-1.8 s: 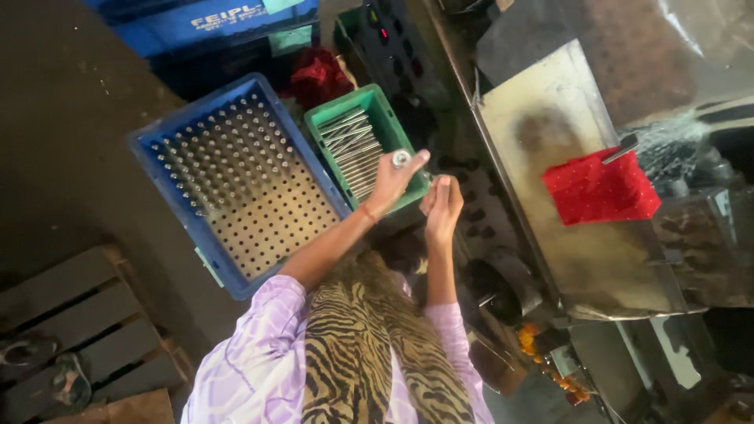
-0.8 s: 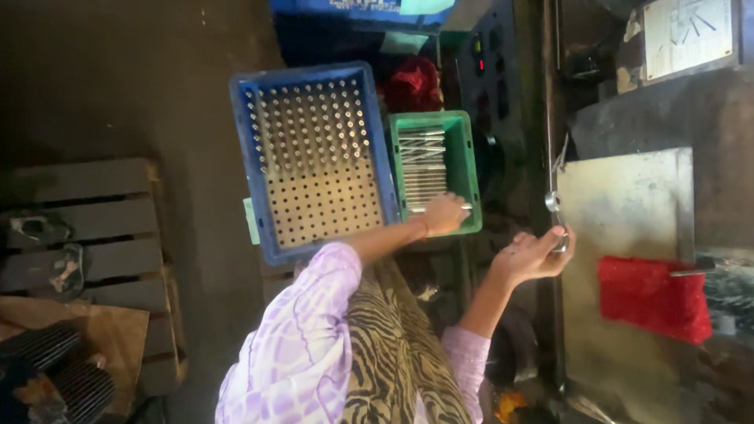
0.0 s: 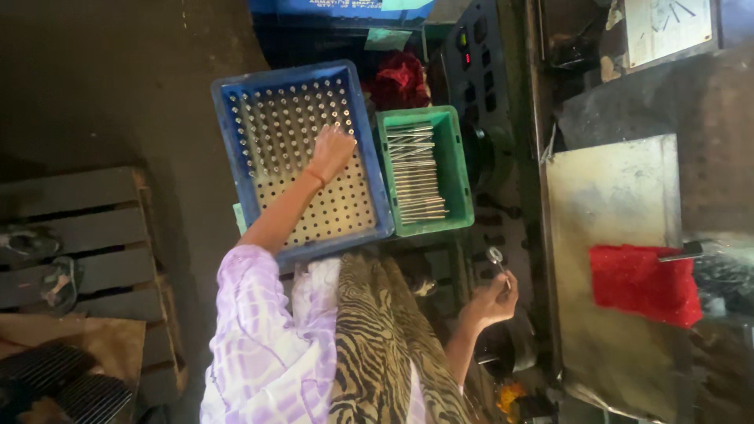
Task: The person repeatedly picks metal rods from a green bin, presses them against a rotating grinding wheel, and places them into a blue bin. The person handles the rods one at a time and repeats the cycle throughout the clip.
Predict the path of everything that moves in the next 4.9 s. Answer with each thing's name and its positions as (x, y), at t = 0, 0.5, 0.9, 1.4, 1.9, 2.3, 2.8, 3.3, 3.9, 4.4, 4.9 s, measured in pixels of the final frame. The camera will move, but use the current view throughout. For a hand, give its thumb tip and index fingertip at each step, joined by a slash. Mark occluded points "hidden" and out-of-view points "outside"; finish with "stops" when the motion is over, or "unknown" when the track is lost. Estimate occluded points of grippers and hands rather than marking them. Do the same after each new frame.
ring-shaped metal driving clamp: (496, 258) (480, 255) (475, 252) (474, 214) (465, 253) (499, 247) (549, 289) (676, 305) hidden hidden hidden
steel rod: hidden (340, 140) (356, 142) (464, 213) (461, 251) (458, 247) (536, 283) (620, 301) (666, 255) (656, 250) (656, 249)
left hand: (354, 140)/(351, 144) (357, 151)/(354, 154) (365, 139)/(361, 136) (469, 221)/(480, 204) (468, 266)/(478, 250) (508, 260)/(502, 257) (560, 314)/(557, 301) (691, 312)/(681, 311) (734, 239)/(727, 225) (720, 234)/(716, 219) (716, 232)/(716, 215)
right hand: (502, 274)/(507, 271) (486, 270)/(490, 266) (480, 268)/(484, 262) (494, 242)/(492, 232) (490, 260)/(468, 264) (503, 279)/(500, 278) (544, 322)/(544, 309) (669, 415)/(684, 410) outside outside outside

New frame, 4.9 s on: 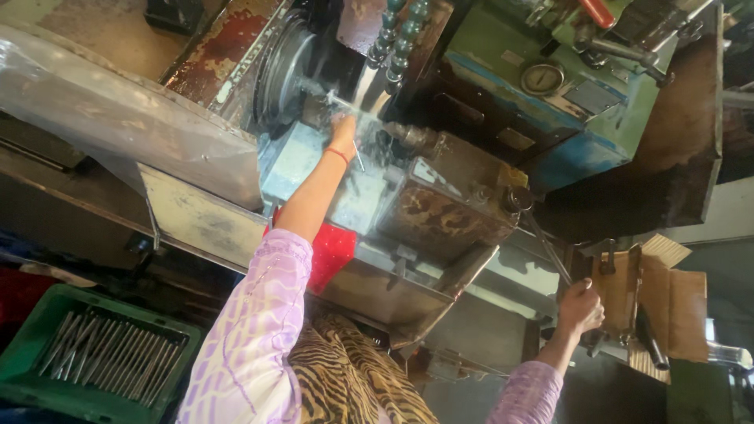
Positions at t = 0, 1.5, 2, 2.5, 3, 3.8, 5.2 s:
ring-shaped metal driving clamp: hidden (338, 106) (329, 101) (325, 103) (319, 106) hidden hidden
ring-shaped metal driving clamp: (331, 98) (332, 116) (321, 107) (338, 59) (234, 231) (113, 345) (311, 346)
steel rod: (357, 152) (361, 122) (354, 114) (362, 114) (362, 114) hidden hidden
steel rod: (359, 115) (353, 127) (347, 117) (355, 95) (233, 238) (107, 353) hidden
long metal tailstock lever: (551, 252) (551, 254) (548, 257) (559, 266) stops
left hand: (359, 106)/(349, 92) (370, 105)/(348, 94) (357, 96)/(330, 85) (362, 72)/(354, 71) (258, 230)/(249, 237) (128, 328)/(125, 350) (128, 328)/(77, 302)
right hand: (591, 269)/(583, 287) (595, 273)/(583, 287) (581, 279)/(574, 292) (499, 356)/(491, 354) (441, 354)/(431, 352) (156, 315)/(158, 328) (330, 359)/(336, 352)

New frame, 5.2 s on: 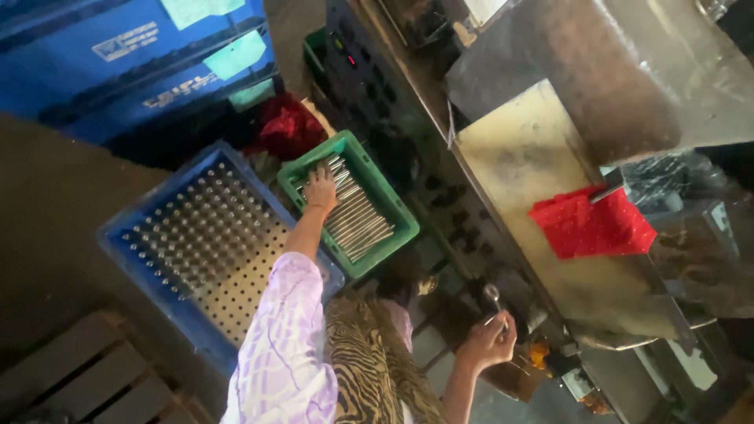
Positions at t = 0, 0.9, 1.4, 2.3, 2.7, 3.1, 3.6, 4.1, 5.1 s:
ring-shaped metal driving clamp: (491, 293) (475, 295) (464, 291) (442, 259) (420, 232) (441, 245) (443, 264) (453, 260) (586, 229)
steel rod: hidden hidden hidden (238, 231) (380, 234) (430, 246) (441, 273) (448, 265) (540, 242)
left hand: (345, 191)/(328, 150) (333, 168)/(336, 159) (348, 193)/(348, 186) (247, 212)/(239, 216) (378, 226)/(383, 201) (444, 258)/(449, 237) (450, 286)/(452, 269) (470, 279)/(464, 270) (600, 236)/(595, 238)
right hand: (502, 313)/(502, 310) (484, 314)/(486, 310) (472, 310)/(476, 306) (453, 277)/(455, 272) (441, 255)/(438, 245) (465, 271)/(465, 262) (472, 270)/(453, 282) (470, 282)/(471, 277) (628, 299)/(631, 293)

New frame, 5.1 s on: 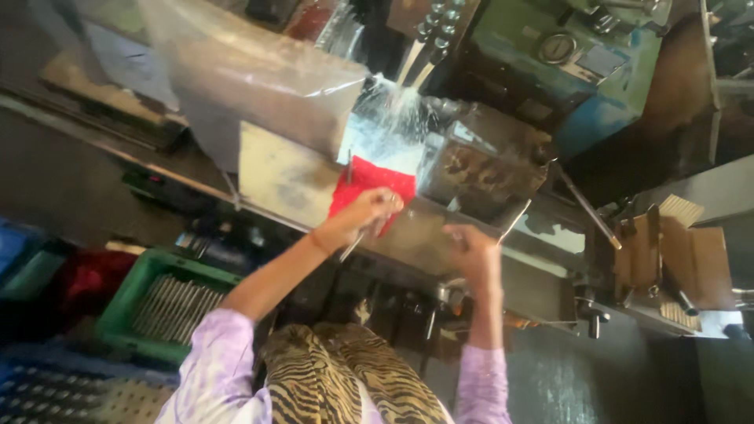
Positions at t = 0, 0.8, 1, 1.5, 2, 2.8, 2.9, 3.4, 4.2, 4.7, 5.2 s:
ring-shaped metal driving clamp: hidden (373, 84) (373, 84) (373, 84) (373, 84) (380, 92) (383, 90) (387, 84) (359, 91) stops
ring-shaped metal driving clamp: (384, 203) hidden hidden hidden hidden hidden hidden (405, 74) (382, 78) stops
steel rod: (359, 236) (401, 125) (400, 124) (400, 124) (400, 123) (404, 119) (409, 114) (417, 95) (400, 93) stops
left hand: (396, 202)/(396, 204) (397, 91)/(391, 92) (396, 92)/(389, 91) (394, 92)/(387, 89) (393, 92)/(386, 86) (401, 91)/(392, 86) (406, 88)/(396, 83) (410, 87)/(396, 79) (392, 86)/(369, 80) (391, 83)/(368, 79) (387, 77)/(370, 79)
right hand: (452, 234)/(452, 227) (610, 222)/(605, 243) (613, 223)/(606, 243) (616, 224)/(606, 242) (617, 222)/(604, 243) (616, 224)/(607, 243) (619, 224)/(608, 243) (622, 225)/(608, 243) (613, 226)/(606, 242) (605, 233)/(600, 249) (582, 277)/(591, 278)

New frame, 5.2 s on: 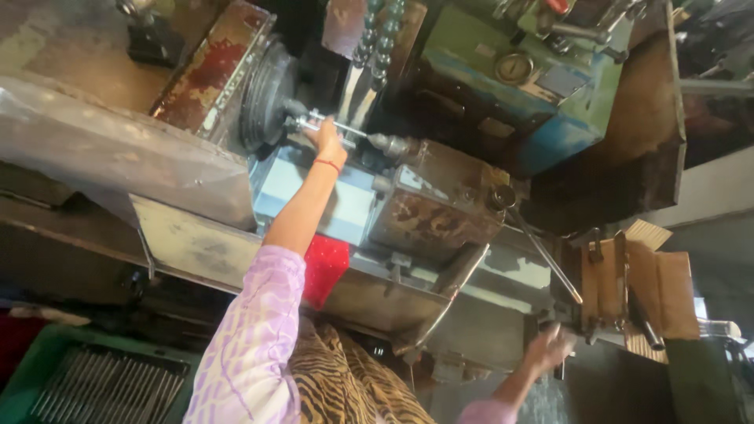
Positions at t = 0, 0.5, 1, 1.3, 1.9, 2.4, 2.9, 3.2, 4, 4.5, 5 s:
ring-shaped metal driving clamp: (302, 124) (297, 189) (159, 310) (122, 353) (130, 381) (123, 342) (261, 334) (276, 339) (241, 354) stops
steel rod: (329, 135) (294, 201) (155, 320) (116, 361) (109, 403) (150, 381) (165, 403) stops
left hand: (332, 104)/(314, 105) (317, 199)/(313, 204) (180, 301)/(166, 314) (140, 329)/(144, 355) (143, 370)/(119, 398) (165, 349)/(168, 354) outside outside outside outside outside
right hand: (547, 315)/(557, 315) (444, 374)/(440, 373) (297, 314)/(291, 320) (167, 338)/(169, 351) (160, 348)/(159, 359) (153, 345)/(157, 336) (282, 337)/(287, 328) (296, 344)/(300, 336) (259, 359)/(264, 346) (256, 361)/(259, 349) (259, 363)/(261, 351)

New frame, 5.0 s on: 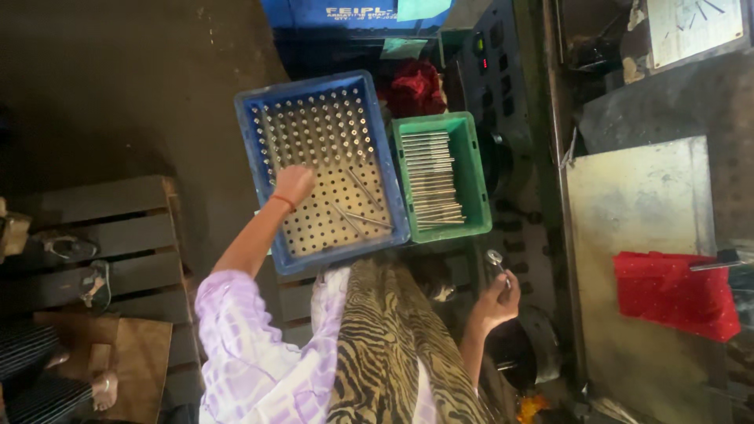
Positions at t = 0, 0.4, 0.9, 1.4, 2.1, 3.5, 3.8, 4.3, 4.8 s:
ring-shaped metal driving clamp: (495, 259) (493, 256) (481, 249) (479, 246) (486, 251) (479, 256) (474, 253) (508, 241) (496, 279)
steel rod: hidden (313, 173) (364, 207) (364, 207) (364, 207) (364, 207) (364, 207) (364, 207) hidden
steel rod: hidden hidden hidden (313, 189) (341, 199) (341, 199) (341, 199) (341, 199) hidden
steel rod: hidden hidden hidden hidden hidden hidden (315, 167) (378, 182) hidden
steel rod: hidden hidden hidden hidden hidden hidden hidden (498, 238) (496, 279)
left hand: (318, 173)/(310, 174) (304, 167)/(303, 170) (301, 174)/(300, 174) (303, 156)/(290, 172) (290, 169)/(278, 172) (307, 160)/(301, 163) (310, 145)/(303, 145) (499, 250)/(515, 236) (494, 291)/(510, 282)
right hand: (501, 276)/(504, 272) (499, 273)/(505, 267) (489, 266)/(494, 260) (486, 263)/(492, 257) (493, 268)/(498, 262) (485, 274)/(489, 269) (479, 272)/(485, 268) (523, 273)/(522, 264) (513, 285)/(497, 299)

